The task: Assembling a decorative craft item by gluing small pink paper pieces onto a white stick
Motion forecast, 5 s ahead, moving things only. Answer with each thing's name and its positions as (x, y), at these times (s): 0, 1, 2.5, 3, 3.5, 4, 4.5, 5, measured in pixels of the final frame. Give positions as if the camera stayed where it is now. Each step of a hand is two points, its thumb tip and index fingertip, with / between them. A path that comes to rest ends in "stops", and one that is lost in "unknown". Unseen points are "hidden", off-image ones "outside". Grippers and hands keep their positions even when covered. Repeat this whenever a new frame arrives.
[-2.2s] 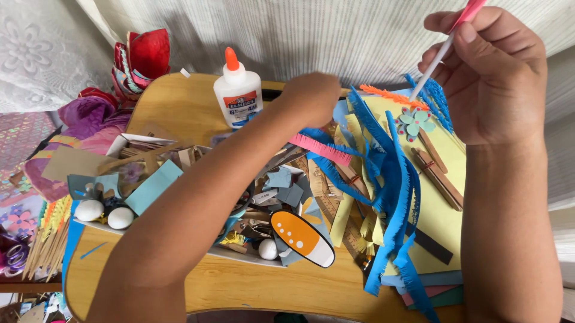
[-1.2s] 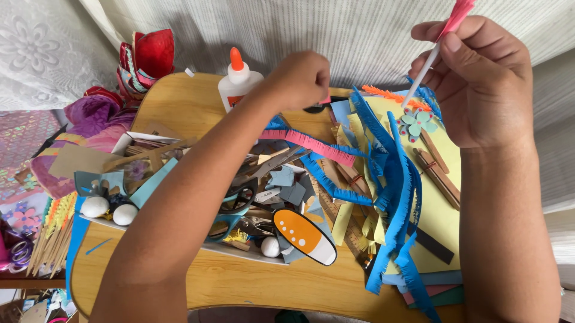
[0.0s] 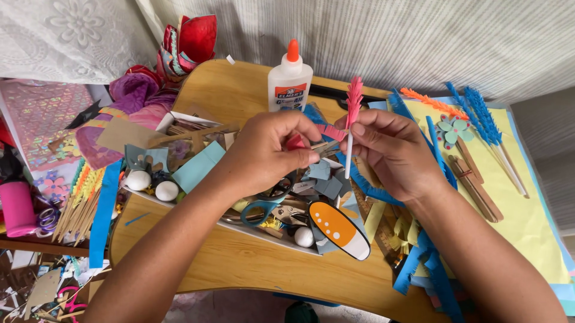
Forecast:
white stick with pink fringed tip: (351, 126) (337, 137) (345, 138) (364, 121) (361, 120) (362, 125) (374, 115) (386, 105)
small pink paper piece: (295, 142) (278, 181) (278, 181) (278, 181) (302, 191) (299, 182) stops
black-handled scissors: (281, 182) (281, 182) (281, 182) (281, 182) (281, 182) (291, 166) (289, 161) (282, 159)
small white piece of tape: (230, 59) hidden hidden (338, 106) (334, 108) (334, 116) (348, 106) (360, 97)
left hand: (319, 157)/(317, 144) (215, 61)/(218, 56) (309, 122)/(287, 82) (263, 174)/(258, 168) (307, 193)/(299, 169) (260, 175)/(270, 165) (281, 193)/(263, 171) (246, 175)/(254, 173)
right hand: (356, 130)/(348, 119) (342, 137)/(335, 132) (349, 141)/(338, 139) (370, 124)/(361, 122) (364, 123)/(355, 122) (367, 126)/(358, 125) (378, 114)/(370, 113) (392, 105)/(381, 103)

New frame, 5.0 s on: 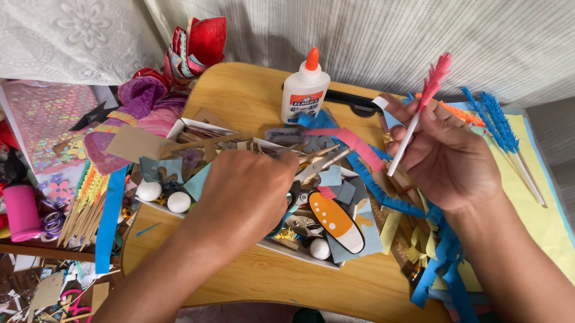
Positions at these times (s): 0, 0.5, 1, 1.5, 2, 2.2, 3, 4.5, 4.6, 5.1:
white stick with pink fringed tip: (418, 114) (431, 111) (430, 115) (413, 126) (413, 127) (414, 126) (430, 113) (382, 137) (384, 132) (387, 132)
black-handled scissors: (307, 168) (284, 165) (337, 139) (340, 131) (342, 129) (342, 128) (278, 165) (269, 170) stops
small white piece of tape: (380, 102) (392, 97) (390, 93) (376, 111) (375, 111) (376, 112) (396, 91) hidden hidden hidden
left hand: (268, 183)/(276, 181) (249, 194)/(254, 167) (320, 179)/(310, 149) (320, 173)/(321, 134) (322, 172)/(322, 127) (319, 171)/(320, 126) (252, 194)/(245, 169) (239, 46)/(231, 51) (227, 51)/(224, 55) (232, 63)/(230, 48)
right hand: (423, 113)/(412, 111) (438, 114)/(424, 104) (435, 113)/(424, 112) (420, 123)/(408, 122) (420, 125)/(408, 123) (420, 125)/(408, 122) (437, 110)/(425, 105) (384, 137)/(374, 132) (387, 133)/(376, 128) (390, 135)/(382, 127)

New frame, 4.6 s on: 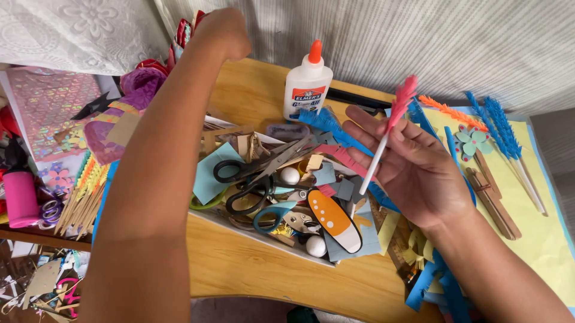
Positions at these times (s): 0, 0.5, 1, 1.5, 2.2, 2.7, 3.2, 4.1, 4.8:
white stick with pink fringed tip: (386, 135) (390, 135) (387, 135) (397, 130) (379, 141) (370, 150) (361, 152) (360, 153) (365, 150)
pink fringed paper strip: (343, 157) (343, 157) (343, 157) (350, 169) (391, 194) (379, 182) (357, 176) (350, 174) (374, 170)
left hand: (231, 47)/(228, 52) (237, 59)/(234, 44) (268, 109)/(272, 126) (296, 153)/(301, 152) (376, 153)/(375, 155) (356, 153)/(359, 148) (355, 157)/(340, 98) (358, 160)/(340, 112) (349, 152)/(333, 105)
right hand: (390, 135)/(379, 130) (393, 138)/(385, 129) (392, 133)/(381, 134) (403, 127)/(384, 123) (388, 143)/(381, 133) (378, 155)/(365, 146) (365, 159)/(355, 147) (365, 161)/(366, 147) (367, 161)/(362, 143)

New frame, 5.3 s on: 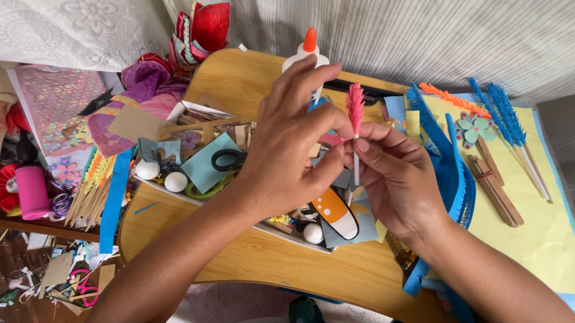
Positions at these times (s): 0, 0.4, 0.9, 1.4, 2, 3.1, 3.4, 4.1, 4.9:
white stick with pink fringed tip: (356, 134) (353, 135) (349, 139) (349, 139) (352, 137) (348, 137) (346, 140) (349, 137) (344, 145)
pink fringed paper strip: (332, 140) (336, 143) (338, 149) (340, 149) (340, 150) (336, 131) (333, 132) (337, 133) (334, 138)
left hand: (340, 148)/(343, 137) (318, 141)/(335, 139) (337, 138)/(332, 146) (338, 132)/(333, 151) (336, 129)/(334, 143) (333, 138)/(320, 77) (332, 138)/(321, 88) (330, 145)/(319, 85) (328, 147)/(316, 95)
right hand: (359, 146)/(357, 127) (356, 145)/(349, 129) (353, 150)/(344, 134) (353, 147)/(345, 134) (355, 146)/(349, 133) (351, 148)/(348, 131) (348, 150)/(342, 132) (353, 146)/(346, 131) (347, 152)/(343, 140)

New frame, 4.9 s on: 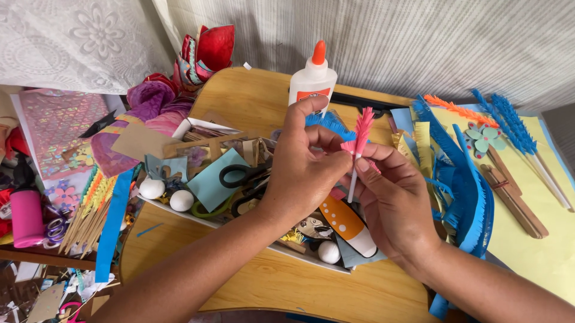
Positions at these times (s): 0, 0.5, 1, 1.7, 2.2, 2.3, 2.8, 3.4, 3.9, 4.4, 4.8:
white stick with pink fringed tip: (358, 154) (353, 158) (357, 157) (359, 157) (365, 153) (363, 154) (363, 153) (370, 149) stops
pink fringed paper strip: (349, 147) (343, 148) (347, 149) (347, 150) (353, 148) (352, 148) (353, 148) (363, 142) (361, 143) (357, 144) (358, 147)
left hand: (344, 156)/(328, 104) (341, 153)/(333, 114) (347, 155)/(335, 115) (346, 157)/(338, 117) (342, 155)/(335, 112) (342, 155)/(336, 117) (343, 156)/(338, 117) (351, 144)/(352, 143) (358, 157)/(349, 157) (354, 151)/(346, 164) (353, 152)/(347, 164)
right hand: (363, 161)/(358, 149) (355, 167)/(353, 147) (360, 167)/(357, 147) (361, 169)/(358, 148) (368, 163)/(365, 146) (366, 164)/(362, 145) (367, 163)/(363, 144) (374, 160)/(369, 140) (372, 160)/(369, 139) (370, 161)/(370, 139) (374, 163)/(368, 144)

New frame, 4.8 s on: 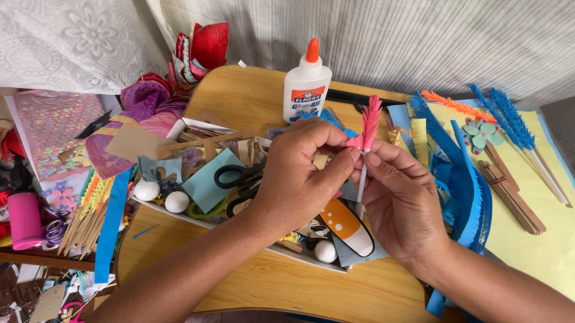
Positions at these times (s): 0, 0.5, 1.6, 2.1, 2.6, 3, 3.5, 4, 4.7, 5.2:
white stick with pink fringed tip: (367, 149) (366, 148) (371, 142) (374, 145) (372, 138) (371, 138) (375, 137) (369, 143) (365, 146) (364, 147)
pink fringed paper strip: (355, 143) (347, 150) (361, 142) (372, 142) (365, 130) (366, 131) (372, 126) (364, 133) (360, 138) (359, 138)
left hand: (350, 148)/(344, 160) (368, 156)/(356, 138) (360, 156)/(358, 148) (370, 158)/(372, 151) (364, 149)/(365, 158) (364, 151)/(367, 160) (362, 140)/(361, 142) (355, 138)/(355, 137) (356, 142)/(356, 149) (354, 142)/(352, 150)
right hand: (371, 159)/(365, 140) (369, 160)/(363, 144) (373, 151)/(368, 136) (376, 150)/(370, 142) (381, 145)/(377, 131) (378, 145)/(368, 132) (382, 143)/(374, 133) (376, 150)/(374, 136) (368, 156)/(366, 140) (370, 155)/(365, 141)

